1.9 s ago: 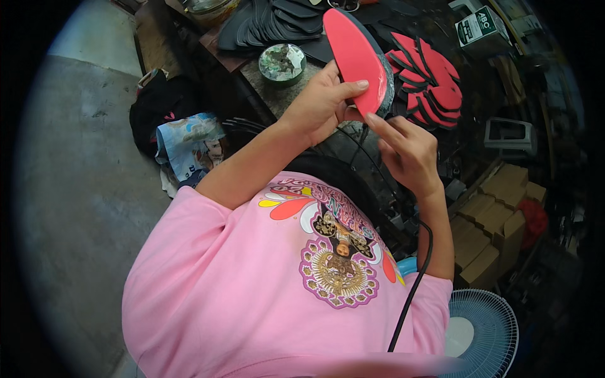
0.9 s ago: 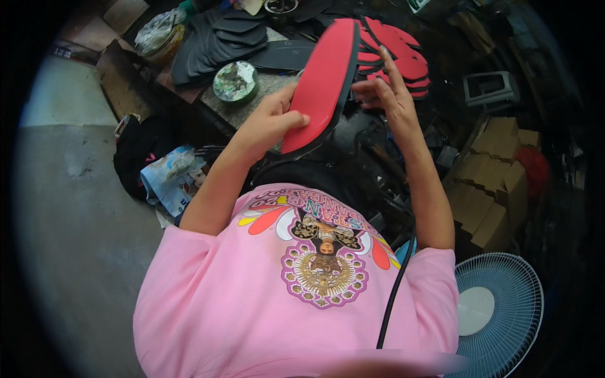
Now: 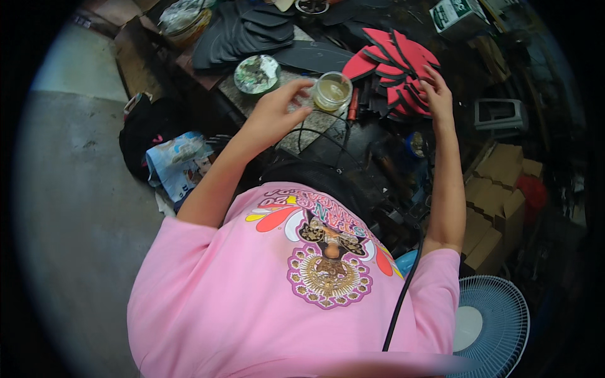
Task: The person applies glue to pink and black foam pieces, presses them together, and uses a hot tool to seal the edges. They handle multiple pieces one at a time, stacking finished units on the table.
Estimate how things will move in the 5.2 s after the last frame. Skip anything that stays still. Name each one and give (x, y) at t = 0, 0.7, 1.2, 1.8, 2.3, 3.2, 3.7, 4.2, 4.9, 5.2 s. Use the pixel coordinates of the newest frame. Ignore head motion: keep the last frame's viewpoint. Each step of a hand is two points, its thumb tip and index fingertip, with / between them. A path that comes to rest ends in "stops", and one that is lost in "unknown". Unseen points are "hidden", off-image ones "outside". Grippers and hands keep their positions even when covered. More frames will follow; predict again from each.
stack of pink and black foam pieces: (312, 57) (312, 57) (312, 57) (329, 49) (327, 23) (405, 83) (367, 85) (378, 97) (355, 85) (347, 83)
pink and black foam piece: hidden hidden hidden hidden hidden (402, 80) (376, 78) (379, 92) (365, 71) (363, 67)
left hand: (311, 112)/(312, 81) (338, 112)/(344, 72) (314, 66)/(326, 38) (314, 59)/(321, 40) (311, 38)/(310, 26) (373, 115)/(374, 89) (362, 113)/(371, 107) (365, 123)/(376, 110) (359, 97)/(367, 93) (355, 90)/(361, 87)
right hand: (419, 84)/(420, 69) (359, 109)/(354, 95) (422, 135)/(423, 113) (429, 178)/(435, 157) (427, 178)/(437, 156) (407, 112)/(447, 82) (406, 128)/(406, 97) (406, 125)/(399, 88) (387, 134)/(383, 100) (377, 147)/(354, 127)

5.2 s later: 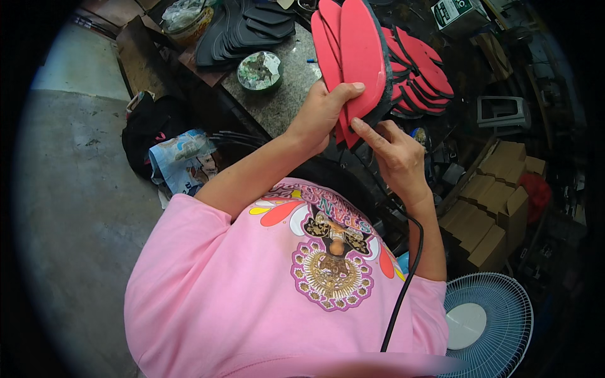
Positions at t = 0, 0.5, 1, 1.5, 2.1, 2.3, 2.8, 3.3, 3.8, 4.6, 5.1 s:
stack of pink and black foam pieces: (352, 68) (364, 79) (320, 79) (304, 76) (320, 70) (321, 74) (325, 66) (312, 59) (317, 62) (340, 80) (332, 84)
pink and black foam piece: (366, 62) (394, 94) (431, 85) (429, 75) hidden hidden hidden hidden hidden hidden hidden
pink and black foam piece: hidden hidden (327, 78) (312, 77) (329, 70) (329, 72) (335, 63) (320, 56) (326, 60) (369, 95) (406, 86)
left hand: (358, 85)/(364, 82) (374, 121)/(374, 101) (317, 83)/(322, 78) (303, 89)/(308, 78) (326, 76)/(335, 71) (326, 75)/(337, 73) (329, 62)/(339, 59) (323, 56)/(327, 53) (327, 63)/(329, 58) (344, 96)/(346, 92) (324, 88)/(327, 82)
right hand: (380, 142)/(358, 122) (401, 88)/(434, 58) (448, 89)/(467, 83) (447, 87)/(468, 97) (368, 107)/(360, 65) (380, 108)/(365, 72) (363, 125)/(344, 90) (371, 127)/(338, 113) (361, 129)/(336, 122) (391, 82)/(413, 55) (429, 77)/(444, 62)

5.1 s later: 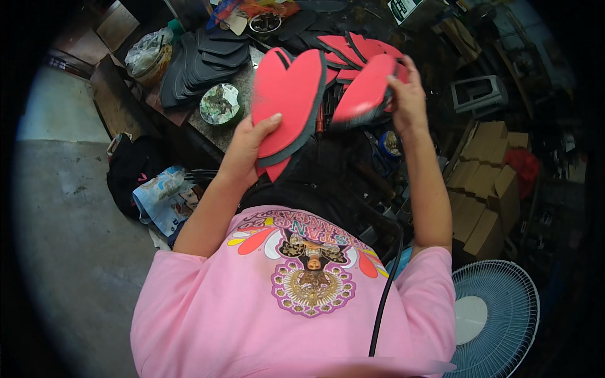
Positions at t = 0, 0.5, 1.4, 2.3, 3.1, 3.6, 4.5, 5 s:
stack of pink and black foam pieces: (286, 109) (215, 112) (227, 120) (266, 111) (266, 111) (257, 103) (263, 111) (291, 122)
pink and black foam piece: (367, 92) (394, 67) hidden hidden hidden hidden hidden hidden
pink and black foam piece: (293, 106) (218, 109) (215, 126) (249, 124) (244, 125) (237, 112) (247, 120) (303, 125)
left hand: (277, 115)/(282, 107) (210, 120)/(213, 110) (214, 126)/(226, 113) (274, 125)/(279, 105) (261, 111)/(279, 103) (259, 99)/(270, 92) (264, 116)/(274, 104) (293, 130)/(297, 114)
right hand: (388, 78)/(403, 59) (414, 80)/(428, 74) (321, 125)/(314, 105) (300, 117)/(297, 53) (319, 134)/(292, 92) (320, 142)/(288, 118) (333, 124)/(307, 101) (329, 107)/(345, 64)

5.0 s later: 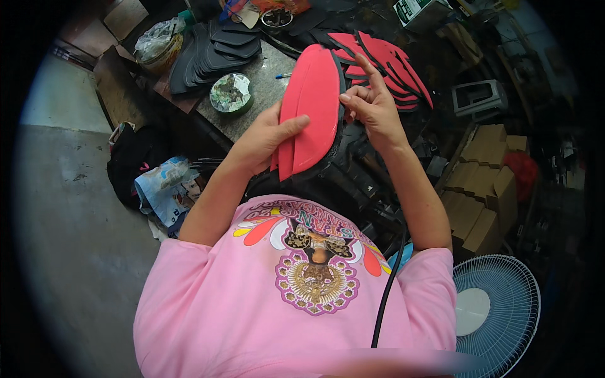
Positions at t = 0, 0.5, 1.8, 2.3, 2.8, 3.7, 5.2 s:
stack of pink and black foam pieces: (304, 110) (261, 104) (241, 106) (266, 93) (280, 94) (265, 89) (244, 101)
pink and black foam piece: (320, 110) (386, 53) (384, 61) hidden hidden hidden hidden
pink and black foam piece: hidden (263, 104) (244, 105) (272, 90) (288, 91) (273, 85) (329, 45)
left hand: (307, 116)/(309, 103) (257, 99)/(263, 94) (241, 117)/(243, 96) (263, 101)/(268, 81) (272, 100)/(285, 79) (270, 91)/(269, 72) (240, 108)/(241, 91)
right hand: (341, 97)/(356, 59) (411, 54)/(428, 45) (327, 114)/(322, 95) (342, 117)/(317, 87) (335, 122)/(305, 74) (336, 141)/(305, 133) (336, 119)/(320, 100)

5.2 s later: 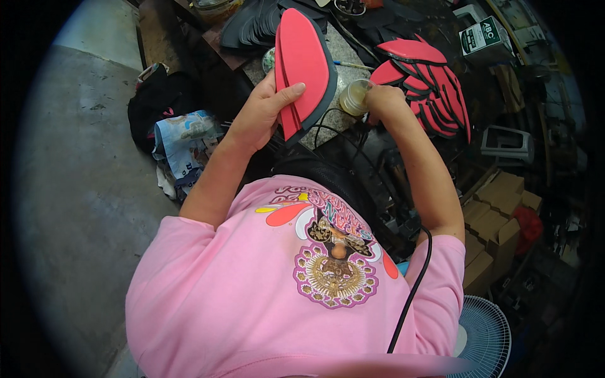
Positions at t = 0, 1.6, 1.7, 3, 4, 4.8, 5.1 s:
stack of pink and black foam pieces: (304, 76) (339, 71) (340, 71) (326, 87) (311, 81) (330, 70) (344, 78)
pink and black foam piece: (308, 70) (333, 66) (332, 66) (424, 48) (428, 56) hidden hidden
pink and black foam piece: hidden hidden hidden (335, 86) (316, 78) (335, 67) (351, 74)
left hand: (301, 81)/(303, 64) (341, 77)/(345, 61) (343, 79)/(346, 62) (324, 94)/(327, 82) (305, 87)/(311, 75) (325, 74)/(333, 59) (339, 83)/(349, 67)
right hand: (379, 121)/(368, 98) (365, 149)/(362, 89) (358, 151)/(361, 88) (447, 55)/(466, 50) (380, 122)/(376, 103) (377, 124)/(368, 84) (380, 126)/(374, 70)

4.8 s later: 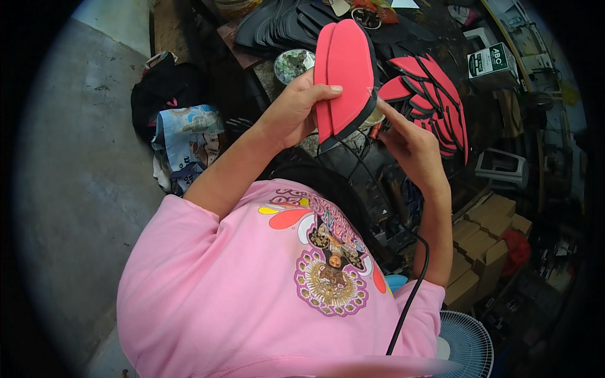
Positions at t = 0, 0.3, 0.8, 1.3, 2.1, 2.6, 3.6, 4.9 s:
stack of pink and black foam pieces: (344, 81) (357, 91) (345, 80) (353, 90) (315, 94) (305, 88) (341, 77) (348, 73)
pink and black foam piece: (352, 80) (367, 89) (355, 76) (365, 89) (455, 66) (443, 80) hidden hidden
left hand: (339, 85)/(348, 71) (352, 96)/(362, 81) (351, 84)/(355, 71) (352, 97)/(360, 81) (317, 94)/(323, 89) (303, 88)/(308, 76) (343, 90)/(348, 76) (356, 83)/(359, 72)
right hand: (382, 139)/(378, 100) (385, 141)/(386, 87) (380, 145)/(360, 117) (388, 129)/(383, 96) (473, 83)/(494, 88) (393, 124)/(381, 99) (407, 125)/(399, 98) (385, 157)/(363, 140)

